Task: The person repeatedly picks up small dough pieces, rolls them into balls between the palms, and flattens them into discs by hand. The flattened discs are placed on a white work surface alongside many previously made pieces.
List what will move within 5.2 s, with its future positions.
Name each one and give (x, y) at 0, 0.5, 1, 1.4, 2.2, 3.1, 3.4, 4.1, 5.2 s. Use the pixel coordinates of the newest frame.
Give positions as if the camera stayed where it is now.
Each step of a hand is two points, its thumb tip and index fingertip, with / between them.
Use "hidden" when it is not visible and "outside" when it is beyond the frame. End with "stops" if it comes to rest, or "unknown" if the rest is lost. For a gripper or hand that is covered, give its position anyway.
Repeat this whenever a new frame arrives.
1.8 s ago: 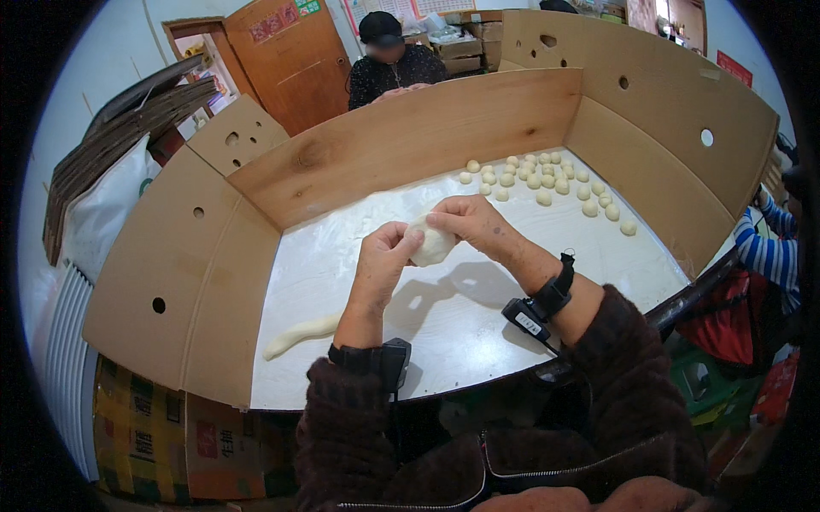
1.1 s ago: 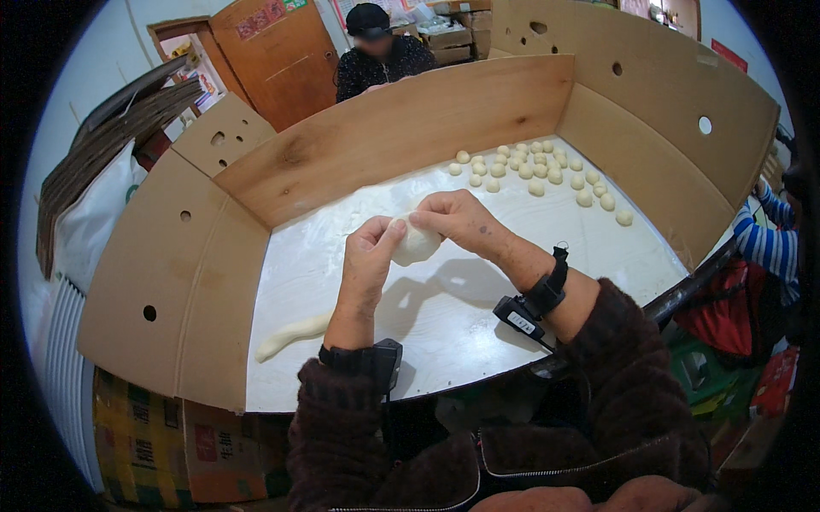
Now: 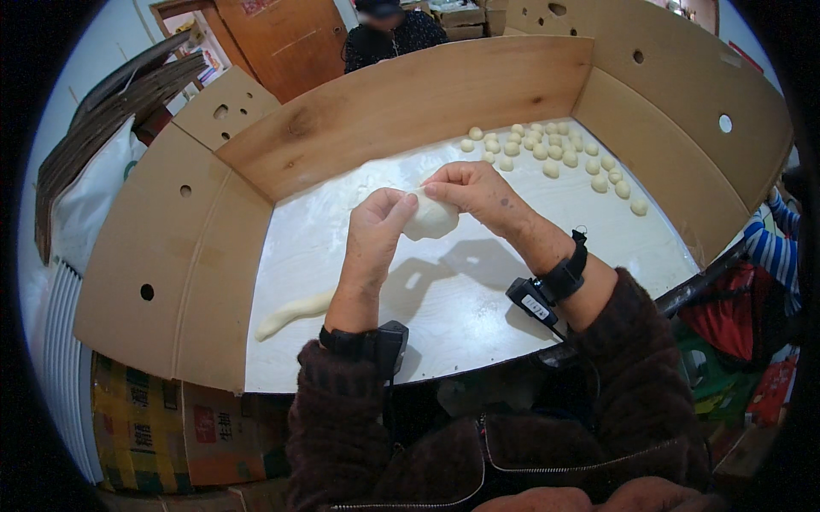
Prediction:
flattened dough disc: (430, 215) (430, 216) (437, 198) (413, 207) (382, 191) (347, 223) (340, 225) (332, 221) (340, 221)
left hand: (414, 197)/(416, 204) (418, 200)/(420, 206) (420, 195)/(410, 178) (414, 192)/(423, 184) (359, 185)/(383, 175) (343, 218)/(336, 218) (329, 222)/(323, 219) (325, 209)/(319, 209) (333, 214)/(328, 214)
right hand: (429, 188)/(427, 193) (428, 195)/(426, 196) (435, 175)/(431, 179) (433, 168)/(419, 177) (425, 230)/(403, 191) (424, 211)/(416, 208) (425, 214)/(415, 210) (425, 207)/(420, 205) (427, 193)/(423, 196)

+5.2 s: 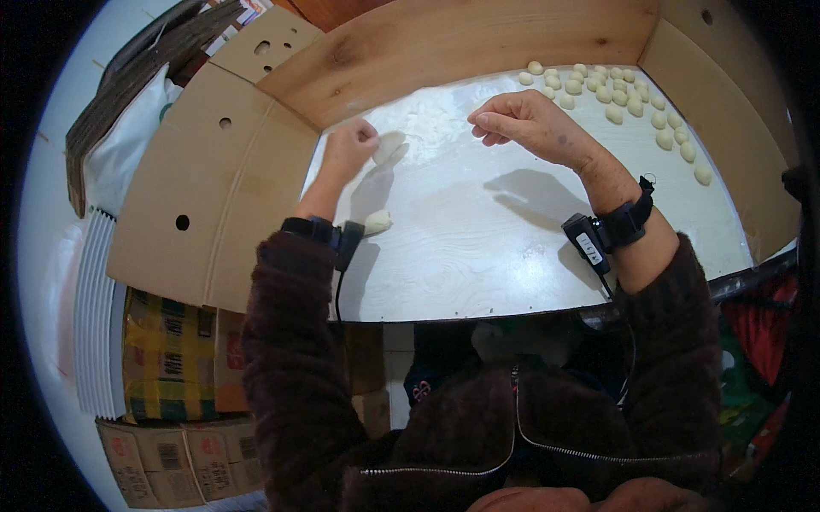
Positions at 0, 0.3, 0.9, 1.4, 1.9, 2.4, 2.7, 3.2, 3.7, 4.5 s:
flattened dough disc: (387, 147) (411, 109) (494, 115) (479, 115) (491, 125) (484, 124) (492, 111) (459, 89) (489, 111) (492, 111)
left hand: (380, 139)/(375, 140) (402, 93)/(396, 92) (462, 89)/(466, 101) (485, 105)/(479, 93) (471, 102)/(478, 118) (477, 107)/(477, 115) (475, 101)/(478, 107) (462, 74)/(458, 83) (490, 105)/(482, 103) (431, 47)/(444, 59)
right hand: (479, 118)/(475, 123) (470, 133)/(465, 106) (494, 83)/(469, 92) (491, 103)/(481, 111) (497, 96)/(494, 116) (492, 110)/(487, 108) (497, 91)/(492, 94) (518, 59)/(506, 61) (517, 57)/(504, 61) (562, 44)/(555, 47)

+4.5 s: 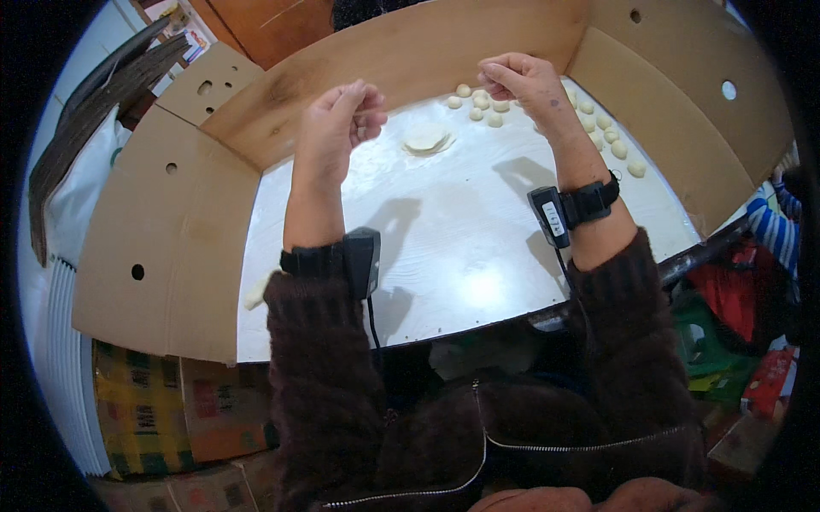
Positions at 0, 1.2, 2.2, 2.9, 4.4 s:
small dough ball: (596, 142) (596, 142) (596, 142) (511, 83) (408, 127)
left hand: (361, 83)/(374, 93) (389, 126)/(396, 129) (402, 129)/(409, 135) (388, 120)/(408, 128) (362, 90)/(378, 86)
right hand: (486, 65)/(480, 69) (613, 120)/(614, 119) (586, 125)/(585, 123) (522, 75)/(511, 67) (411, 96)/(389, 91)

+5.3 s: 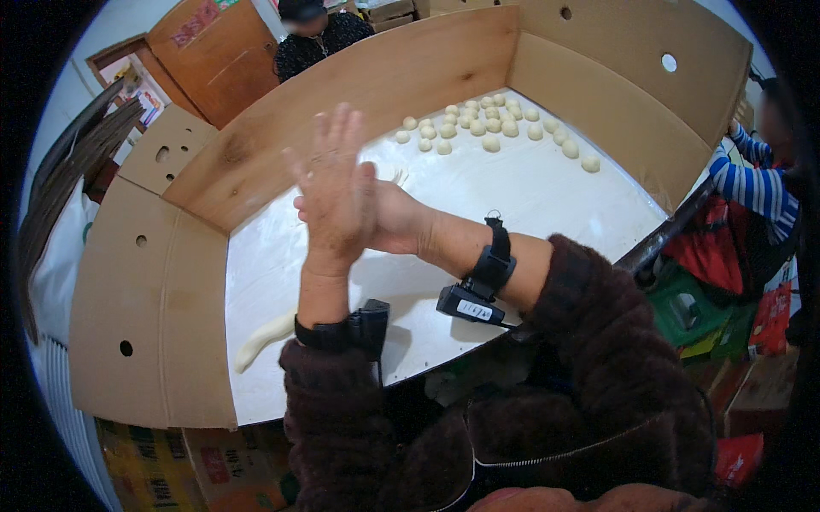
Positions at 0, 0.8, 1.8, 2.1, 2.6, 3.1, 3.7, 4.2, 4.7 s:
small dough ball: hidden hidden (357, 167) (388, 171) hidden hidden hidden hidden hidden
left hand: (374, 167)/(363, 117) (394, 166)/(388, 115) (343, 138)/(327, 104) (385, 157)/(370, 119) (418, 155)/(397, 103) (405, 148)/(402, 100) (394, 152)/(381, 106) (415, 161)/(410, 112) (394, 142)/(385, 95)
right hand: (346, 156)/(307, 161) (368, 135)/(317, 149) (386, 113)/(331, 126) (395, 112)/(347, 121) (387, 118)/(340, 122) (369, 138)/(323, 147) (389, 123)/(344, 126) (384, 127)/(339, 132) (387, 125)/(333, 138)

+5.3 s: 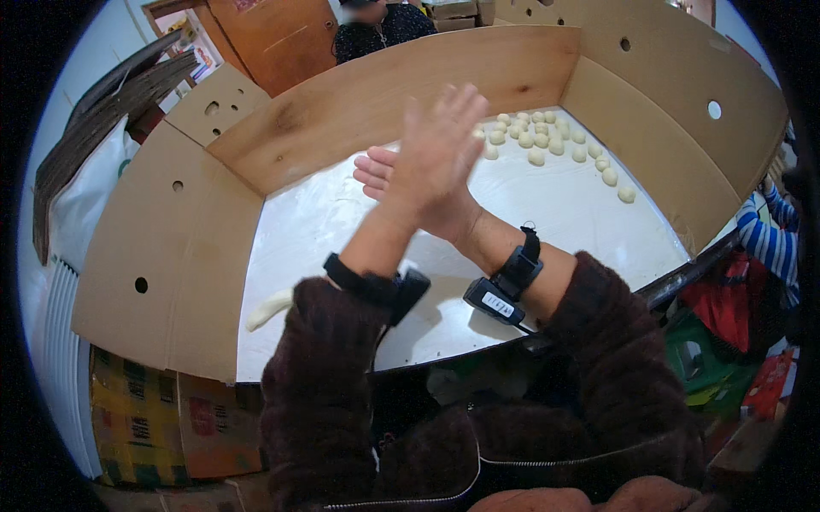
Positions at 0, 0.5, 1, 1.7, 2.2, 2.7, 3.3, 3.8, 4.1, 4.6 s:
left hand: (467, 156)/(470, 108) (427, 138)/(430, 94) (429, 148)/(426, 101) (445, 141)/(443, 96) (442, 148)/(440, 107) (464, 161)/(461, 117) (439, 140)/(436, 98) (425, 141)/(413, 98) (443, 157)/(438, 113) (425, 138)/(417, 97)
right hand: (424, 130)/(376, 140) (431, 130)/(380, 134) (444, 120)/(394, 116) (430, 129)/(386, 132) (446, 119)/(406, 113) (450, 117)/(402, 113) (429, 129)/(380, 132) (425, 132)/(380, 137) (430, 130)/(384, 129) (422, 134)/(372, 144)

